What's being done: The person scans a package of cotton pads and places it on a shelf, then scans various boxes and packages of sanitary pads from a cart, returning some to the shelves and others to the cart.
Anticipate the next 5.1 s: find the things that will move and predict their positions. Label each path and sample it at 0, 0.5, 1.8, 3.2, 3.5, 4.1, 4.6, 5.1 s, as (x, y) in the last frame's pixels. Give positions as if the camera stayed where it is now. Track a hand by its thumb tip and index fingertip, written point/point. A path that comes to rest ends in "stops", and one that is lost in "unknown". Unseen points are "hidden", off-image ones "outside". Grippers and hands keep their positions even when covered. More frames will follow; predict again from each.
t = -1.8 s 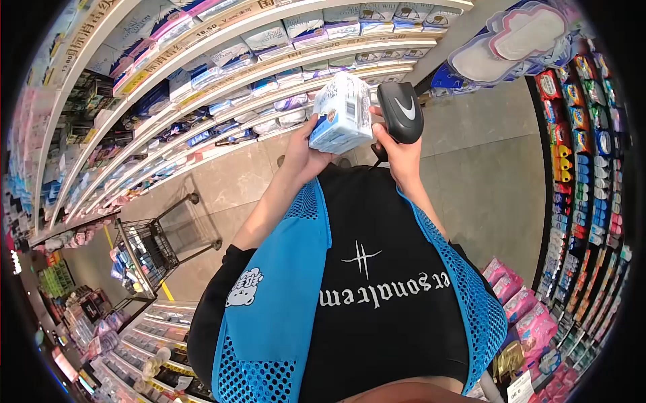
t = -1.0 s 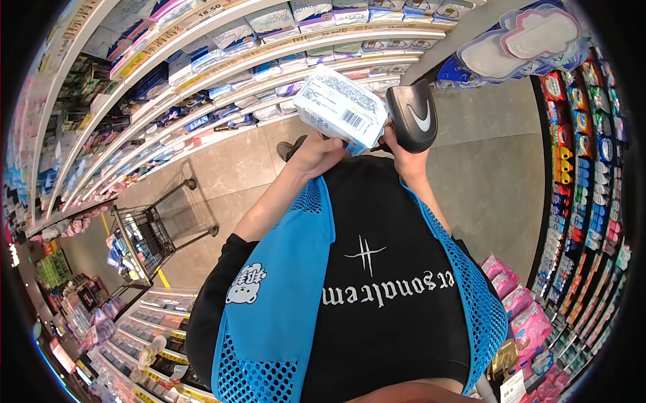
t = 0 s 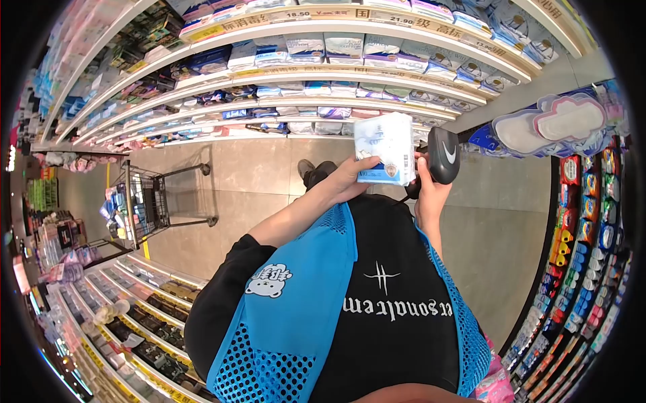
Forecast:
white and blue cotton pad package: (384, 148) hidden (256, 104) hidden (238, 56) stops
black handheld barcode scanner: (443, 155) (432, 153) (400, 138) (278, 99) (272, 113) (268, 205) (227, 186) (211, 221)
right hand: (418, 161)/(424, 152) (412, 159)/(415, 155) (378, 153)/(381, 146) (262, 115)/(264, 114) (256, 128)/(259, 127) (254, 218)/(263, 214) (222, 204)/(229, 194) (203, 234)/(213, 224)

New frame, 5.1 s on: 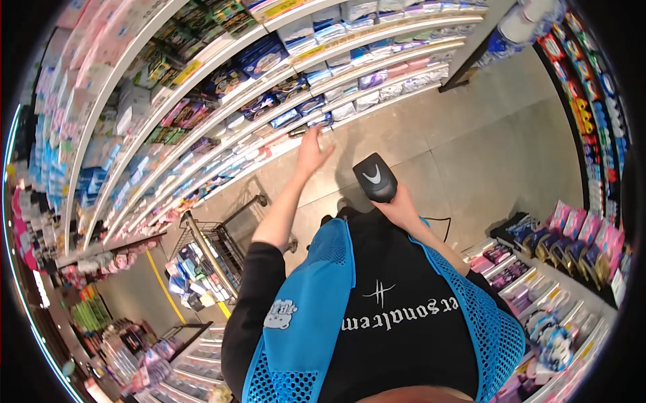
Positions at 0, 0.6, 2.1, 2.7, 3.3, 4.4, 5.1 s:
white and blue cotton pad package: (298, 36) (326, 19) (328, 23) hidden hidden (326, 23) (330, 19)
black handheld barcode scanner: (374, 178) (445, 113) (453, 67) (453, 66) (454, 72) (453, 77) (450, 79)
left hand: (332, 144)/(319, 127) (346, 23)/(340, 3) (342, 16)/(337, 7) (336, 21)/outside (327, 22)/(326, 3) (338, 22)/(335, 9) (336, 24)/outside
right hand: (371, 198)/(376, 183) (442, 129)/(445, 118) (450, 79)/(452, 73) (451, 79)/(454, 72) (452, 86)/(454, 80) (452, 91)/(454, 84) (449, 94)/(450, 85)

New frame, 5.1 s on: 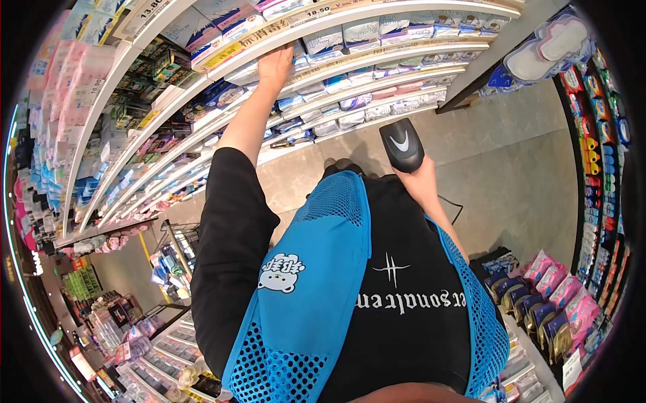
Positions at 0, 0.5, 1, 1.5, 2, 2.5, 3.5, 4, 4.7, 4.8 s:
white and blue cotton pad package: (281, 58) (282, 58) (273, 65) (248, 74) (246, 68) (248, 69) (252, 74) (252, 74) hidden hidden
black handheld barcode scanner: (402, 145) (403, 149) (395, 150) (392, 150) (391, 150) (395, 152) (347, 166) (257, 257) (217, 280) (208, 295)
wire shopping cart with packages: (179, 257) (179, 257) (179, 257) (179, 257) (179, 257) (179, 257) (179, 257) (179, 257) (179, 280) (178, 289)
left hand: (292, 61)/(292, 33) (287, 62)/(291, 44) (294, 63)/(295, 37) (268, 82)/(224, 85) (266, 63)/(228, 62) (267, 68)/(224, 66) (293, 258)/(286, 260) (189, 269)/(174, 277) (205, 281)/(203, 284) (206, 292)/(205, 295)
right hand: (394, 165)/(401, 152) (393, 168)/(401, 157) (388, 169)/(395, 155) (384, 167)/(392, 155) (383, 170)/(390, 157) (387, 173)/(394, 161) (347, 189)/(352, 174) (264, 271)/(261, 255) (226, 290)/(222, 279) (216, 302)/(212, 294)

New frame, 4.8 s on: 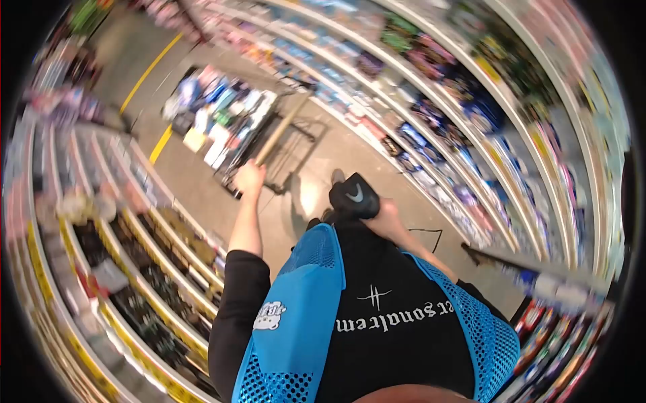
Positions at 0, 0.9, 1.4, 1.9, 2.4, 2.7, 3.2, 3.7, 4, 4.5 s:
black handheld barcode scanner: (354, 197) (286, 139) (284, 133) (280, 127) (277, 126) (273, 126) (272, 125) (274, 129) (272, 130) (267, 127)
wire shopping cart with packages: (230, 123) (211, 141) (206, 134) (207, 130) (200, 138) (199, 135) (195, 135) (192, 138) (194, 141) (194, 131)
pale pink sanitary pad package: hidden (206, 164) (202, 156) (175, 148) (152, 156) (139, 156) (159, 131) (183, 152) (193, 169) (201, 197)
left hand: (264, 167)/(253, 166) (207, 192)/(195, 197) (218, 161)/(200, 165) (170, 157)/(182, 144) (149, 161)/(166, 134) (130, 174)/(159, 132) (151, 149)/(178, 118) (175, 165)/(197, 138) (194, 174)/(206, 155) (202, 196)/(201, 196)
right hand: (358, 213)/(362, 202) (292, 153)/(293, 143) (286, 146)/(292, 137) (284, 141)/(291, 135) (283, 139)/(287, 134) (278, 139)/(284, 137) (275, 140)/(282, 136) (278, 144)/(284, 139) (277, 145)/(283, 136) (272, 140)/(275, 133)

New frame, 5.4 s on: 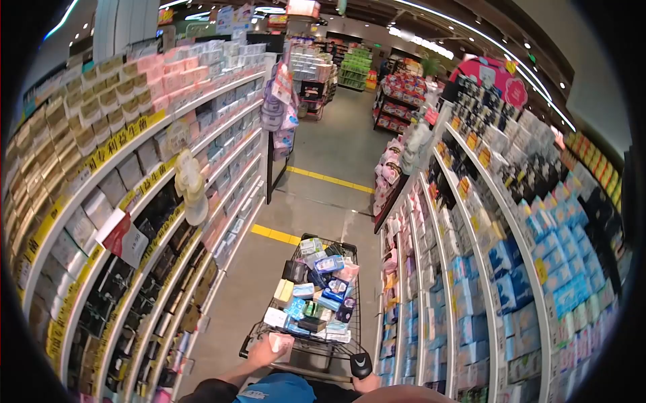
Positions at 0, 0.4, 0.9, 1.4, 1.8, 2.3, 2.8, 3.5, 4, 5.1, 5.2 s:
black handheld barcode scanner: (360, 365) (367, 335) (359, 293) (354, 255) (350, 240) (343, 229) (332, 214) (308, 194) (272, 181) stops
wire shopping cart with packages: (315, 294) (309, 274) (307, 241) (316, 208) (309, 196) (291, 190) (280, 180) (275, 170) (269, 153) stops
pale pink sanitary pad package: (280, 345) (279, 317) (282, 283) (286, 247) (284, 231) (273, 215) (269, 207) (243, 178) (243, 175) (244, 183) (244, 183)
left hand: (287, 350)/(266, 340) (286, 320)/(268, 313) (287, 286)/(271, 279) (290, 252)/(276, 245) (287, 237)/(275, 230) (276, 219)/(268, 214) (268, 211)/(263, 205) (234, 178)/(245, 176) (236, 172)/(248, 172) (235, 181)/(245, 179) (235, 182)/(245, 178)
right hand: (355, 376)/(361, 373) (361, 346)/(367, 344) (357, 304)/(363, 303) (355, 264)/(359, 264) (349, 247)/(352, 250) (340, 235)/(346, 235) (329, 219)/(335, 220) (304, 200)/(306, 205) (271, 188)/(271, 186) stops

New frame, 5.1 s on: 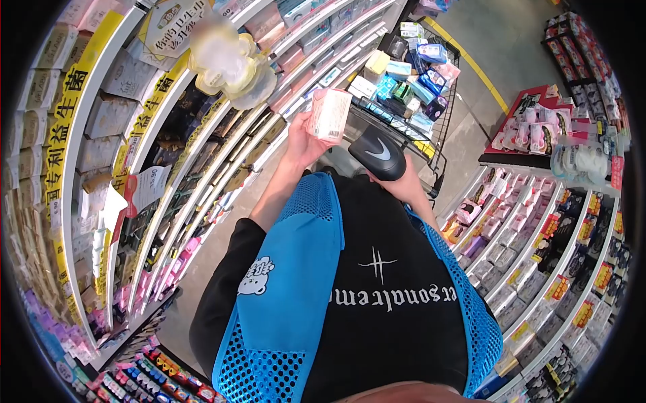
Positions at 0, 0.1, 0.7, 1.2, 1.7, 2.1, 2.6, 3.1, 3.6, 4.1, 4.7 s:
black handheld barcode scanner: (378, 153) (376, 156) (377, 163) (415, 143) (425, 162) stops
pale pink sanitary pad package: (329, 115) (328, 116) (328, 114) (342, 123) (370, 144) (372, 145) (369, 144) (359, 131) (363, 126) (338, 96) (357, 116)
left hand: (309, 110)/(336, 101) (310, 110)/(335, 102) (310, 112)/(337, 101) (326, 119)/(352, 113) (353, 128)/(379, 130) (360, 125)/(382, 127) (359, 126)/(378, 132) (340, 112)/(372, 116) (357, 125)/(354, 105) (329, 94)/(318, 85) (348, 119)/(347, 107)
right hand: (370, 176)/(374, 169) (369, 180)/(373, 174) (372, 189)/(374, 167) (401, 156)/(404, 156) (414, 168)/(413, 170) stops

